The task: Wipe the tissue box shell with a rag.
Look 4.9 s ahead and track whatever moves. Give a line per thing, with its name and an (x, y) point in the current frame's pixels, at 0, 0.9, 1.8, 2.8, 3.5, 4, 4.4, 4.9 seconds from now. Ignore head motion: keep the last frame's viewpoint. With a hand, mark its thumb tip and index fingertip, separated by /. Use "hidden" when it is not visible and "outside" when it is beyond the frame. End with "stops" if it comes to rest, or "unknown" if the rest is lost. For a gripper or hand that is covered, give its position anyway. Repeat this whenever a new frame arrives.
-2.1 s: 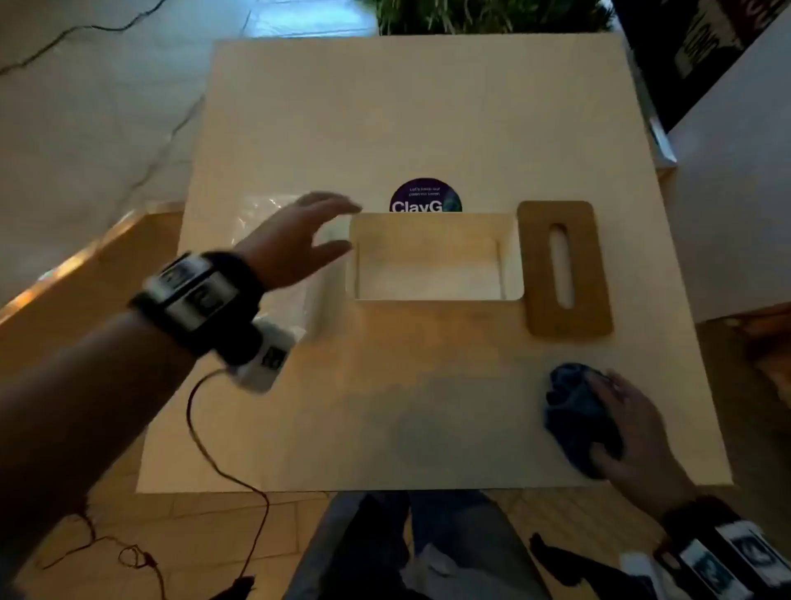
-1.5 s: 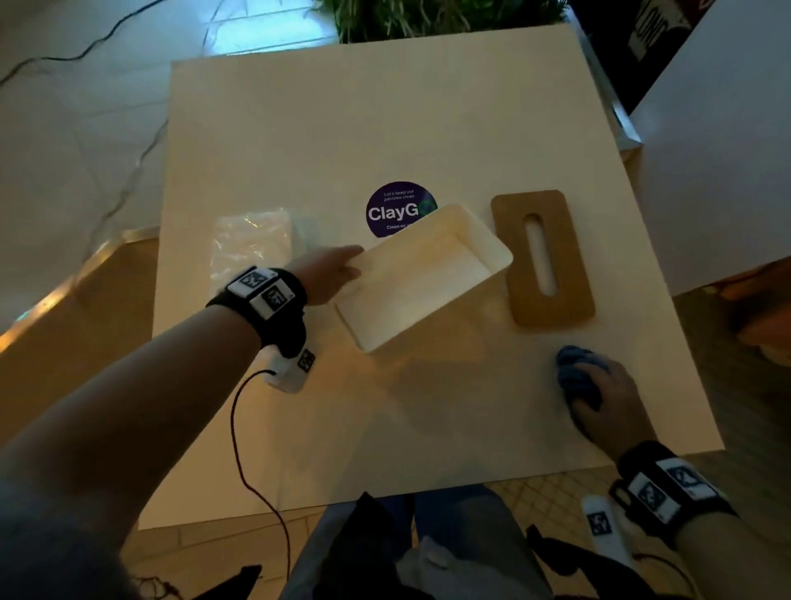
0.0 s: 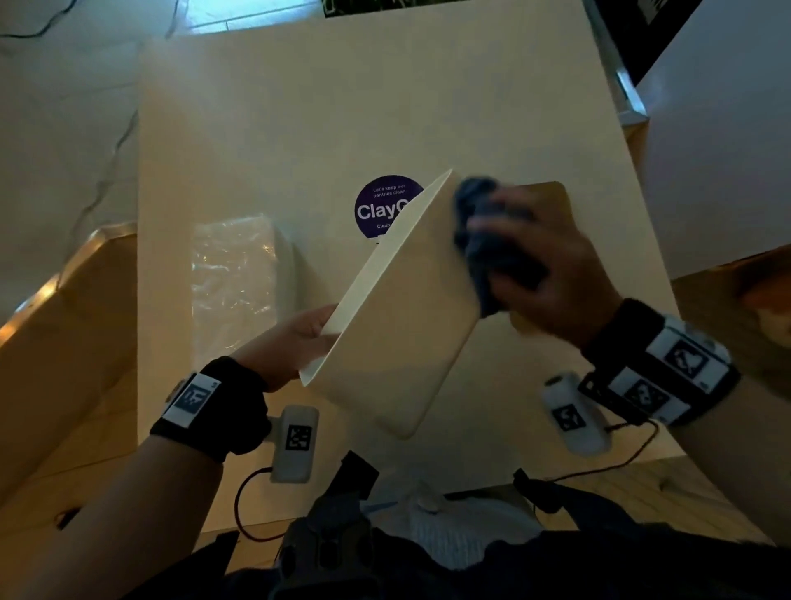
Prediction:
white tissue box shell: (398, 312) (391, 208) (382, 209) (402, 246) (402, 240) (406, 239) (404, 237) (439, 183)
blue rag: (492, 247) (449, 288) (447, 241) (536, 261) (524, 219) (533, 221) (535, 222) (438, 252)
left hand: (359, 345)/(371, 322) (349, 264)/(360, 252) (370, 272)/(379, 258) (320, 238)/(315, 227) (315, 282)/(345, 260) (321, 286)/(350, 265) (323, 287)/(352, 269) (366, 286)/(403, 264)
right hand: (481, 263)/(472, 219) (444, 313)/(430, 273) (427, 282)/(415, 263) (519, 238)/(514, 218) (530, 213)/(516, 183) (539, 234)/(523, 197) (535, 226)/(527, 189) (408, 297)/(387, 276)

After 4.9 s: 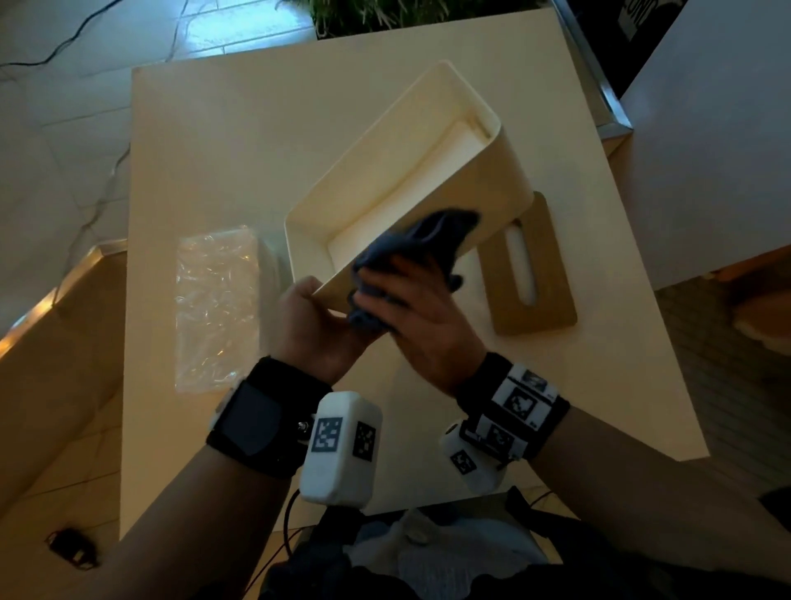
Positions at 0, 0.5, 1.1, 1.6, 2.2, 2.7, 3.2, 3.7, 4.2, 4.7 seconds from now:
white tissue box shell: (405, 192) (384, 222) (379, 272) (356, 269) (383, 312) (387, 341) (406, 289) (370, 285) (376, 319) (409, 333)
blue rag: (410, 260) (493, 206) (512, 261) (463, 317) (438, 330) (470, 268) (509, 305) (452, 287) (460, 293) (510, 280)
left hand: (337, 293)/(376, 272) (329, 327)/(360, 317) (287, 326)/(306, 291) (355, 314)/(347, 280) (364, 347)/(363, 312) (358, 347)/(368, 307) (317, 304)/(304, 266) (319, 349)/(311, 311) (326, 361)/(331, 343) (339, 371)/(342, 350)
right hand: (382, 304)/(359, 284) (500, 218)/(497, 176) (519, 203)/(485, 201) (447, 302)/(450, 269) (424, 365)/(400, 280) (456, 258)/(441, 213) (501, 246)/(500, 245) (441, 309)/(425, 269) (450, 318)/(434, 239) (490, 240)/(465, 221)

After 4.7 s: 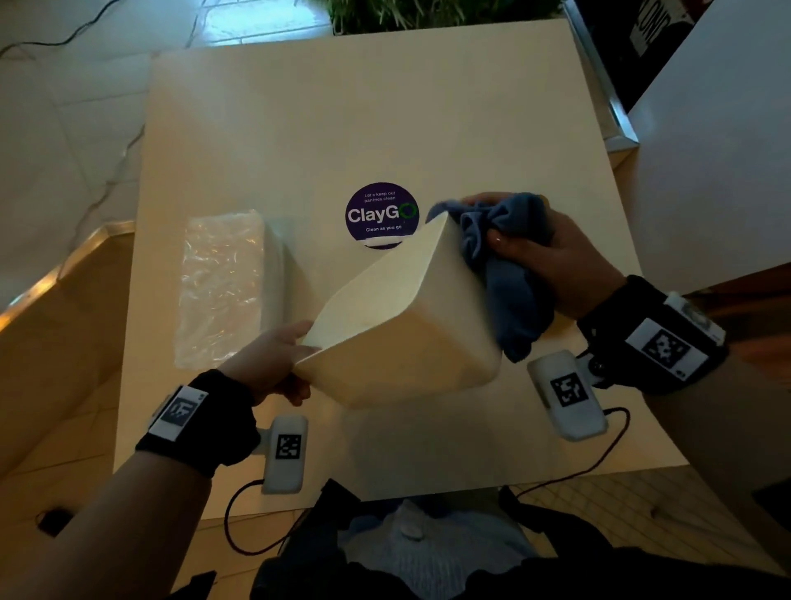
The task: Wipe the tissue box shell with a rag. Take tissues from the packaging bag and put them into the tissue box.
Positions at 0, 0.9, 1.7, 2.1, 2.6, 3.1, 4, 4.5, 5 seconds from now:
white tissue box shell: (408, 322) (432, 251) (379, 272) (397, 262) (394, 253) stops
blue rag: (509, 266) (395, 321) (596, 410) (586, 401) (591, 411) (565, 395) stops
clear plastic tissue bag: (229, 289) (229, 289) (229, 289) (229, 289) (229, 289) (229, 289) (222, 318) (190, 314) (174, 321)
left hand: (337, 355)/(341, 336) (334, 331)/(340, 315) (298, 301)/(300, 284) (312, 282)/(318, 262) (304, 266)/(287, 260) (227, 283)/(187, 235) (264, 351)/(234, 282) (250, 339)/(229, 309) (158, 300)/(160, 299)
right hand: (493, 230)/(469, 212) (378, 365)/(358, 345) (594, 418)/(594, 379) (578, 417)/(585, 379) (584, 388)/(614, 360) (306, 324)/(293, 310) (286, 323)/(285, 321) (273, 312)/(256, 318) (283, 334)/(259, 331)

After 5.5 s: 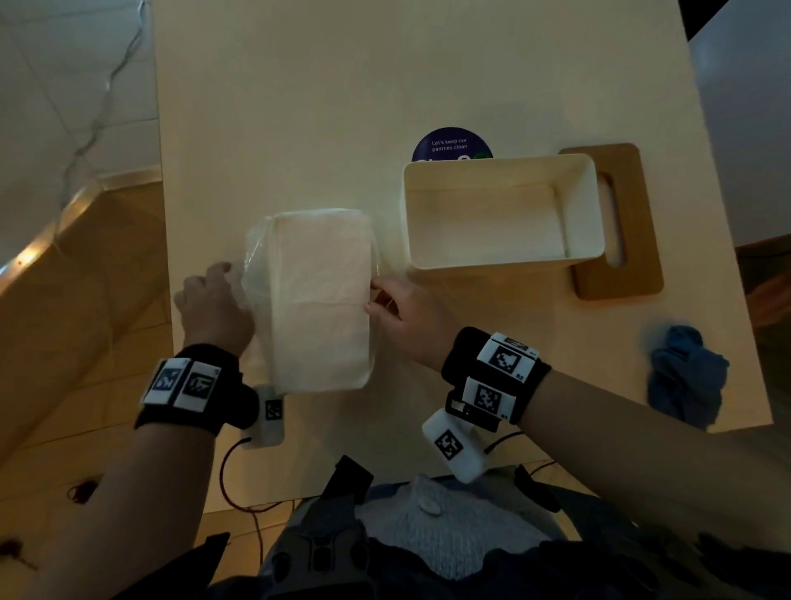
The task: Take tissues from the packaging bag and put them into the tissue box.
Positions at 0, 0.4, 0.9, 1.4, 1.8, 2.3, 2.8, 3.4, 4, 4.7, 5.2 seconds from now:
clear plastic tissue bag: (303, 301) (310, 294) (271, 257) stops
stack of white tissues: (321, 301) (321, 301) (321, 290) (314, 286) (310, 282) (309, 275) (310, 275) (308, 272) (407, 233) (499, 219) (493, 227)
left hand: (238, 299)/(226, 272) (265, 295)/(251, 273) (284, 274)/(266, 261) (291, 278)/(278, 256) (303, 264)/(264, 219) (300, 264)/(291, 223) (300, 275)/(293, 232) (317, 288)/(281, 221) (341, 283)/(337, 241) (436, 209)/(443, 184) (441, 252)/(470, 221)
right hand: (367, 302)/(363, 283) (360, 292)/(364, 281) (346, 290)/(350, 267) (336, 278)/(348, 254) (329, 290)/(328, 252) (295, 293)/(313, 239) (316, 293)/(319, 257) (312, 304)/(315, 241) (468, 202)/(461, 175) (557, 211)/(561, 215) (529, 238)/(508, 206)

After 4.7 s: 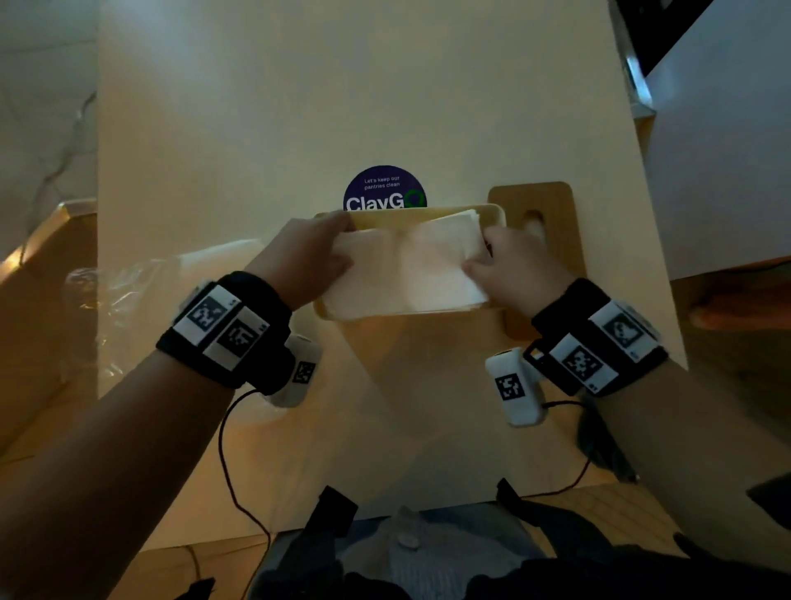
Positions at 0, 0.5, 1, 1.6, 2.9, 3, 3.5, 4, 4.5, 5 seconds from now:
stack of white tissues: hidden (214, 309) (214, 309) (214, 309) (181, 324) (177, 324) (186, 330) (190, 329) (209, 286) (278, 246)
left hand: (344, 255)/(355, 228) (357, 294)/(390, 262) (367, 285)/(394, 255) (241, 344)/(247, 324) (202, 333)/(186, 296) (199, 335)/(197, 298) (218, 349)/(203, 289) (199, 330)/(196, 288) (174, 347)/(178, 295) (207, 254)/(198, 219)
right hand: (466, 257)/(474, 259) (446, 281)/(428, 247) (442, 288)/(438, 244) (263, 338)/(252, 316) (255, 337)/(244, 301) (253, 337)/(246, 300) (229, 355)/(228, 331) (209, 355)/(243, 281) (233, 292)/(234, 267) (382, 225)/(378, 196)

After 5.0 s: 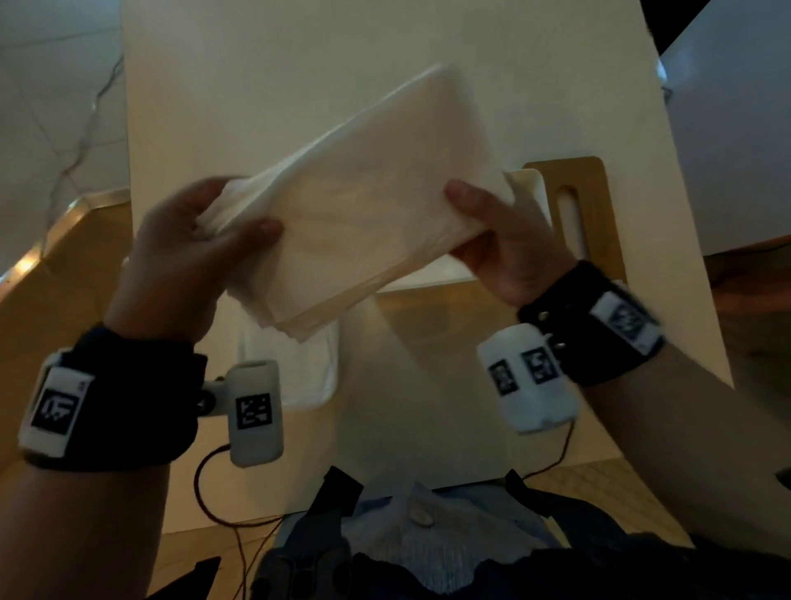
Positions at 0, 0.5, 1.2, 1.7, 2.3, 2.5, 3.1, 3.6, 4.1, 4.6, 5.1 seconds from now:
clear plastic tissue bag: (290, 361) (290, 361) (290, 361) (290, 361) (290, 361) (290, 361) (290, 361) (290, 361) (290, 361) (290, 361) (245, 346)
stack of white tissues: (358, 204) (467, 226) (467, 231) (454, 242) stops
stack of white tissues: (293, 361) (293, 361) (293, 361) (293, 361) (293, 361) (293, 361) (293, 361) (254, 331) (258, 332) (258, 337) (248, 348)
left hand: (277, 219)/(269, 184) (386, 218)/(395, 188) (419, 256)/(435, 226) (416, 276)/(431, 233) (398, 251)/(408, 227) (276, 280)/(294, 269) (255, 310)/(229, 286) (271, 305)/(243, 296) (252, 301)/(247, 295) (257, 301)/(250, 296) (260, 324)/(264, 293)
right hand: (445, 189)/(437, 162) (511, 234)/(521, 212) (523, 213)/(521, 196) (509, 242)/(490, 223) (496, 224)/(483, 197) (408, 249)/(393, 237) (323, 333)/(307, 305) (309, 322)/(302, 291) (304, 321)/(308, 287) (310, 324)/(313, 286) (314, 318)/(318, 293)

